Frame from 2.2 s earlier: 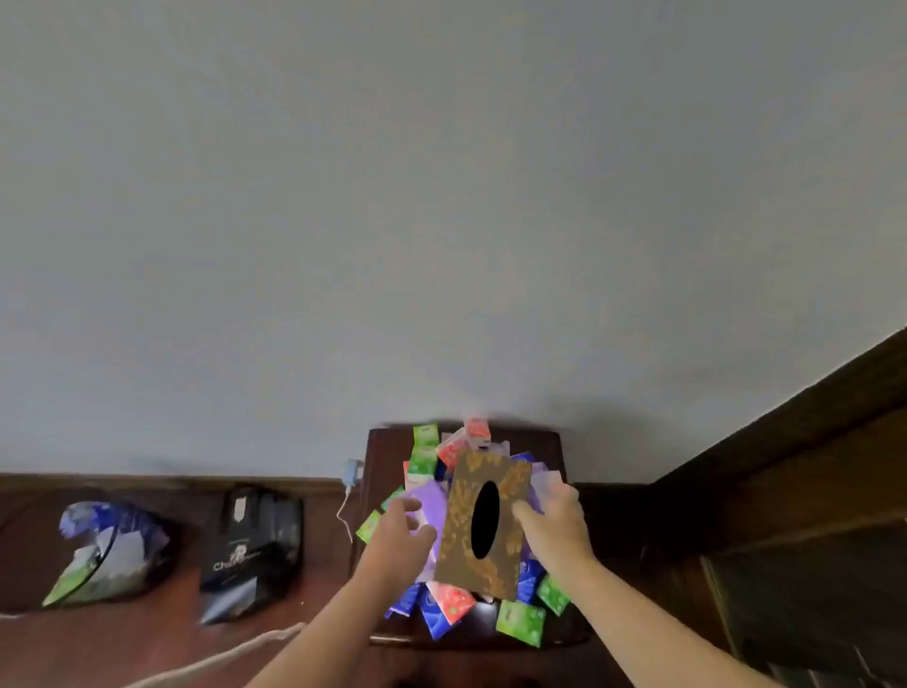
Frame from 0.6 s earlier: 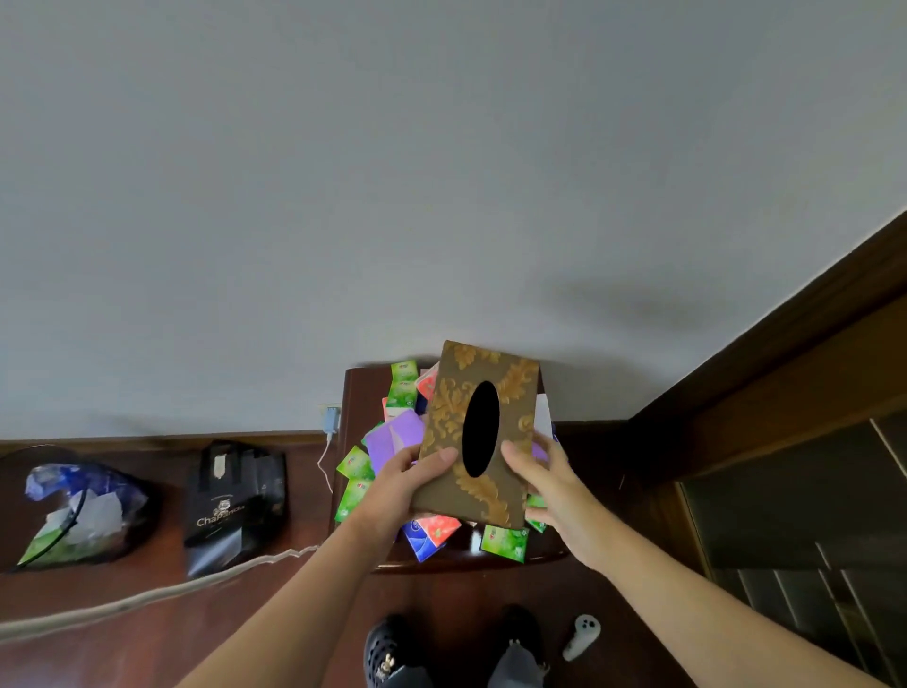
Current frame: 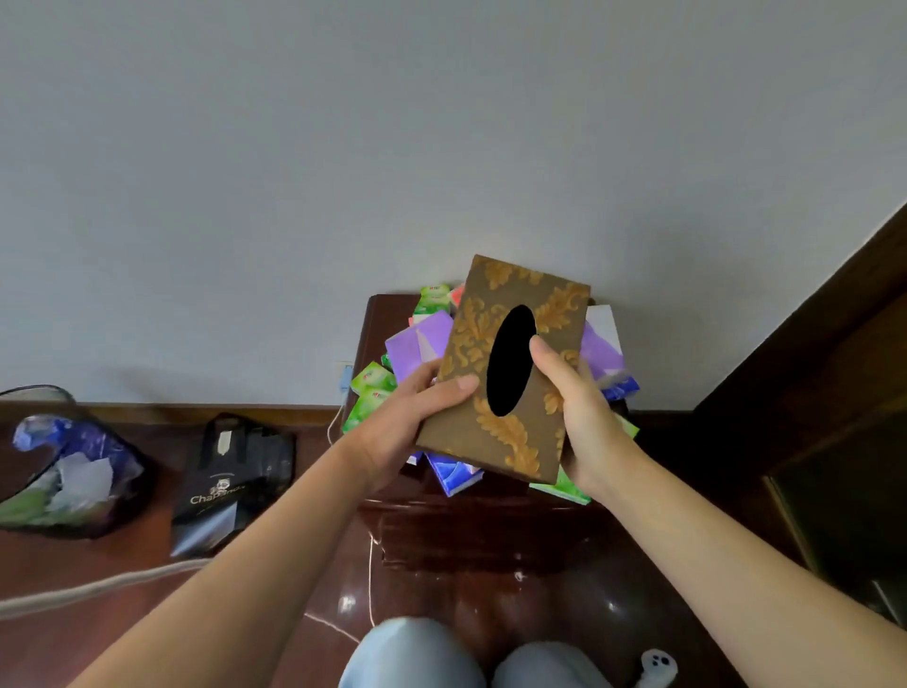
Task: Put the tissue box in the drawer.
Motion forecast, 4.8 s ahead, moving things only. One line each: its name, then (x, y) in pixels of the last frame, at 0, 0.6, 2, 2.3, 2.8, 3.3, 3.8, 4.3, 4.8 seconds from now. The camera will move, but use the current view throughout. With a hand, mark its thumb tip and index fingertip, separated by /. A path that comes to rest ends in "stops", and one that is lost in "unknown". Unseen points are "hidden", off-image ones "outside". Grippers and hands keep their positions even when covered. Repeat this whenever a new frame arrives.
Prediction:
brown and gold tissue box: (509, 365) outside (528, 473) (518, 472) (526, 481) (503, 507) (446, 536) (365, 623) (424, 661)
wooden drawer: (482, 525) (482, 525) (482, 525) (482, 525) (485, 527) (493, 538) (491, 569) (486, 611) (504, 644)
left hand: (470, 388)/(473, 375) outside/(526, 632) (499, 479)/(487, 443) (492, 481)/(482, 444) (497, 489)/(482, 448) (473, 517)/(462, 471) (416, 549)/(404, 501) (335, 633)/(340, 582) (396, 655)/(399, 607)
right hand: (529, 348)/(532, 338) (606, 639)/(570, 552) (574, 538)/(599, 534) (570, 560)/(600, 534) (596, 562)/(603, 529) (612, 586)/(608, 539) (511, 619)/(497, 570) (500, 656)/(498, 641) outside

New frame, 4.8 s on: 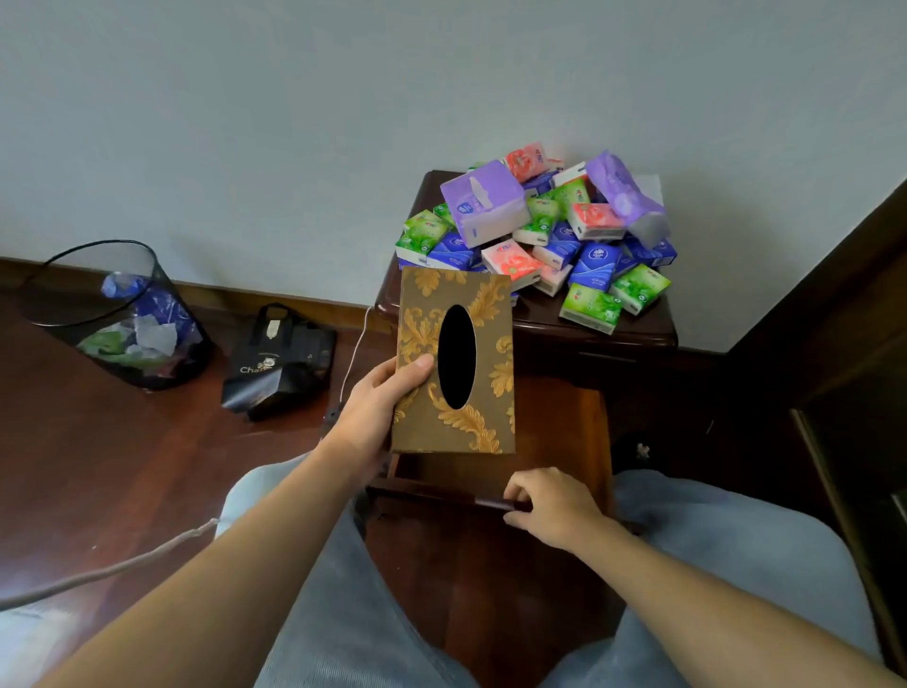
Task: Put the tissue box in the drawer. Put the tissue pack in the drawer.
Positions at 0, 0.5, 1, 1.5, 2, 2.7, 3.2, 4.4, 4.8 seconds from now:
brown and gold tissue box: (456, 359) (486, 425) (486, 420) (462, 414) (452, 395) (446, 387) (454, 382) stops
wooden drawer: (517, 451) (549, 444) (523, 456) (499, 457) stops
purple tissue pack with tissue sticking out: (626, 197) (626, 197) (626, 197) (626, 197) (626, 197) (626, 197) (626, 197) (589, 148) (535, 141)
purple tissue pack: (485, 201) (485, 201) (485, 201) (485, 201) (485, 201) (485, 201) (485, 201) (491, 183) (486, 179)
left hand: (431, 363)/(432, 363) (465, 418)/(464, 429) (409, 419)/(399, 430) (415, 425)/(399, 417) (433, 432)/(403, 406) (425, 431)/(404, 417) (487, 258)/(481, 277) (498, 207)/(460, 227) (487, 211)/(473, 226)
right hand: (502, 511)/(504, 493) (497, 429)/(486, 433) (491, 404)/(487, 433) (470, 391)/(496, 410) (475, 427)/(491, 414) (466, 417)/(469, 408) (572, 249)/(569, 274) (598, 173)/(603, 180) (538, 165)/(530, 165)

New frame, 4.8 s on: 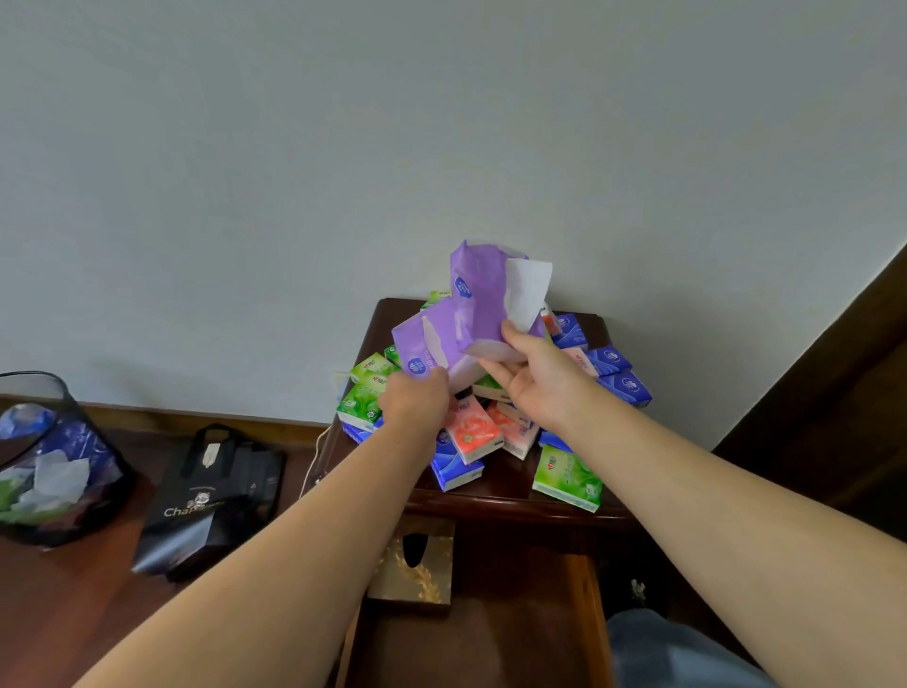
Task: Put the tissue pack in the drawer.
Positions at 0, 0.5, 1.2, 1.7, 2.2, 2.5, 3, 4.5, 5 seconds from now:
purple tissue pack with tissue sticking out: (489, 298) (498, 291) (492, 403) (507, 632) (506, 581) (482, 564) (490, 557) stops
purple tissue pack: (437, 345) (450, 338) (418, 432) (403, 621) (407, 612) (413, 613) (485, 621) (543, 575) (539, 561)
left hand: (440, 370)/(426, 381) (456, 378)/(451, 365) (428, 444)/(415, 422) (394, 648)/(386, 620) (397, 634)/(383, 609) (404, 635)/(388, 608) (478, 646)/(460, 613) (461, 624)/(464, 570) (452, 626)/(443, 564)
right hand: (493, 326)/(485, 324) (505, 321)/(498, 318) (503, 445)/(487, 429) (531, 678)/(526, 639) (520, 615)/(525, 581) (475, 590)/(489, 561) (479, 636)/(475, 637) (517, 586)/(516, 589) (510, 591)/(506, 569)

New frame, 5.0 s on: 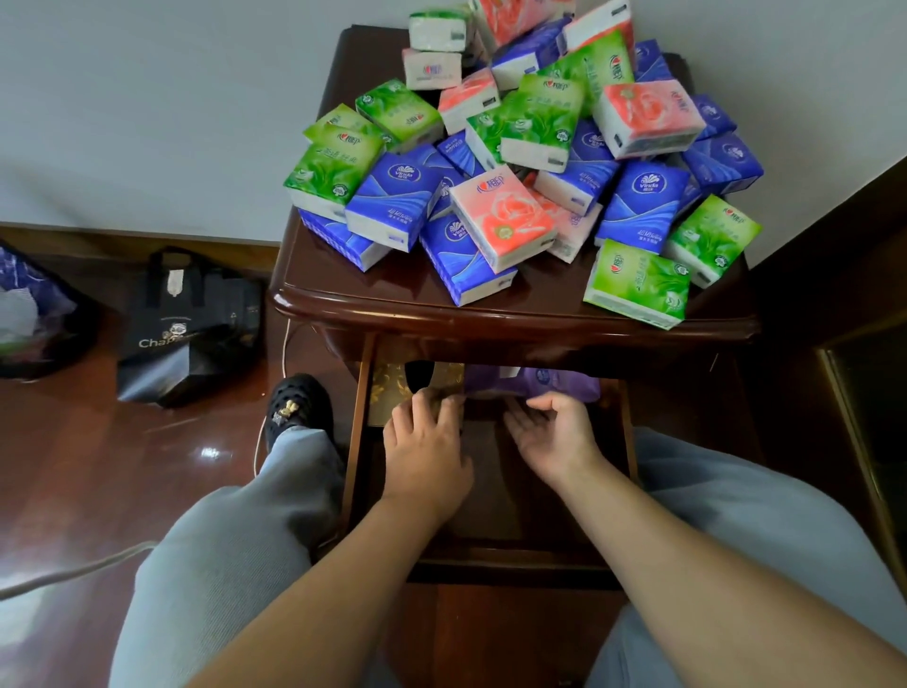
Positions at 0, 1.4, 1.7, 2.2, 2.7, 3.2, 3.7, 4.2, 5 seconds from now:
brown and gold tissue box: (415, 387) (403, 404) stops
green pocket tissue pack: (638, 282) (637, 312) (663, 328) (559, 338) (519, 388) (357, 444) (303, 435) (299, 440) (428, 492)
green pocket tissue pack: (711, 238) (711, 238) (711, 238) (707, 237) (743, 318) (517, 487) (405, 495) (387, 500) (374, 514)
left hand: (465, 450)/(453, 389) (533, 407)/(542, 369) (644, 329)/(609, 339) (562, 321)/(543, 321) (521, 371)/(499, 360) (361, 432)/(355, 428) (310, 442)/(308, 428) (306, 452)/(276, 417) (338, 466)/(329, 434)
right hand: (528, 414)/(524, 392) (640, 317)/(650, 323) (655, 362)/(633, 360) (669, 272)/(759, 193) (704, 372)/(756, 270) (515, 462)/(507, 440) (406, 492)/(407, 470) (395, 484)/(397, 469) (431, 483)/(430, 458)

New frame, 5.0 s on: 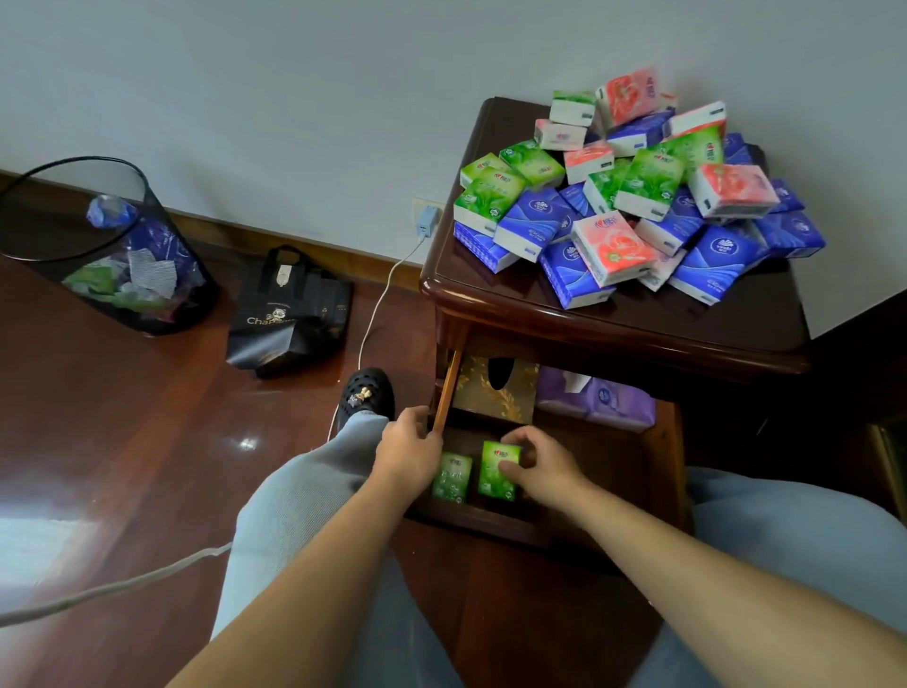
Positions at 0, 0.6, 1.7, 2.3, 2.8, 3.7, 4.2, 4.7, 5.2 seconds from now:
green pocket tissue pack: (499, 470) (484, 487) stops
green pocket tissue pack: (489, 199) (489, 199) (489, 199) (503, 187) (485, 197) (500, 457) (485, 439) (489, 441) (532, 477)
blue pocket tissue pack: (534, 221) (534, 221) (534, 221) (530, 220) (531, 215) (577, 488) (521, 496) (516, 498) (525, 500)
left hand: (432, 430)/(424, 406) (440, 465)/(435, 428) (464, 305)/(464, 264) (494, 247)/(510, 152) (485, 237)/(487, 162) (493, 446)/(480, 425) (479, 430)/(471, 407) (497, 455)/(480, 421) (519, 470)/(513, 422)
right hand: (500, 464)/(502, 444) (493, 487)/(493, 464) (569, 301)/(585, 266) (514, 254)/(554, 173) (511, 244)/(548, 157) (575, 482)/(579, 454) (526, 489)/(526, 467) (522, 499)/(522, 473) (539, 488)/(538, 438)

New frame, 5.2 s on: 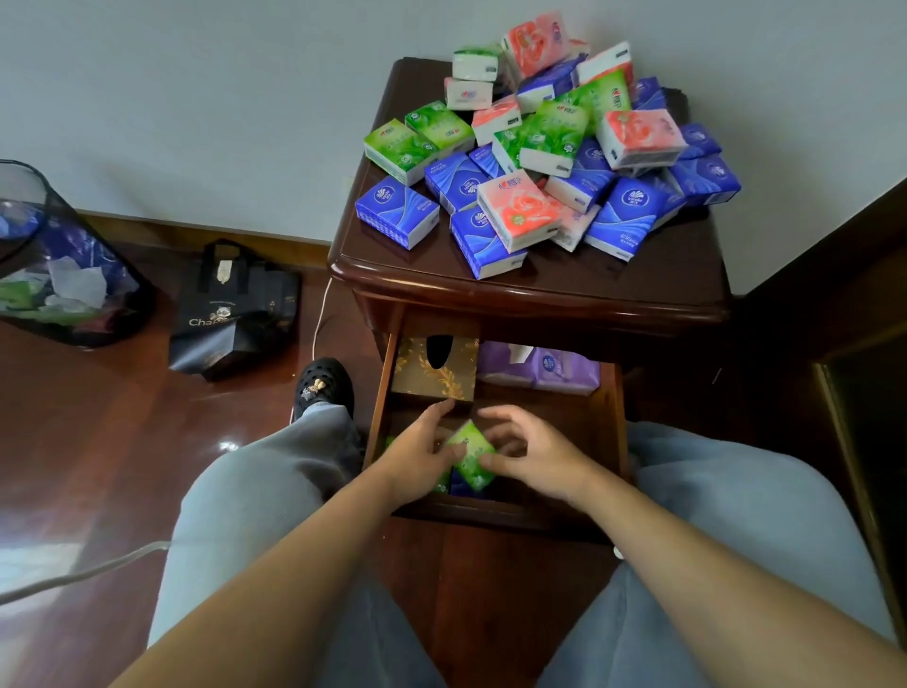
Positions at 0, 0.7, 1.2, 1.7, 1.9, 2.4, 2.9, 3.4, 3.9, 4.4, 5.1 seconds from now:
green pocket tissue pack: (472, 454) (506, 478) (499, 479) (509, 481) stops
blue pocket tissue pack: (397, 211) (397, 211) (397, 211) (397, 211) (397, 211) (400, 204) (407, 229) (458, 393) (495, 456) (488, 462) (506, 455)
pink pocket tissue pack: (519, 209) (519, 209) (519, 209) (519, 209) (519, 209) (517, 206) (538, 223) (580, 391) (571, 462) (540, 482) (546, 483)
left hand: (460, 448)/(453, 400) (435, 467)/(438, 432) (439, 470)/(442, 435) (440, 401)/(447, 399) (433, 315)/(429, 332) (419, 235)/(382, 168) (426, 259)/(386, 170) (487, 428)/(464, 358) (487, 436)/(496, 418) (487, 445)/(486, 426) (499, 445)/(489, 395)
right hand: (481, 463)/(479, 413) (515, 484)/(509, 453) (496, 462)/(477, 443) (505, 403)/(487, 383) (499, 318)/(498, 282) (498, 224)/(556, 187) (520, 264)/(558, 192) (557, 399)/(564, 347) (568, 453)/(567, 435) (550, 474)/(540, 458) (535, 444)/(517, 393)

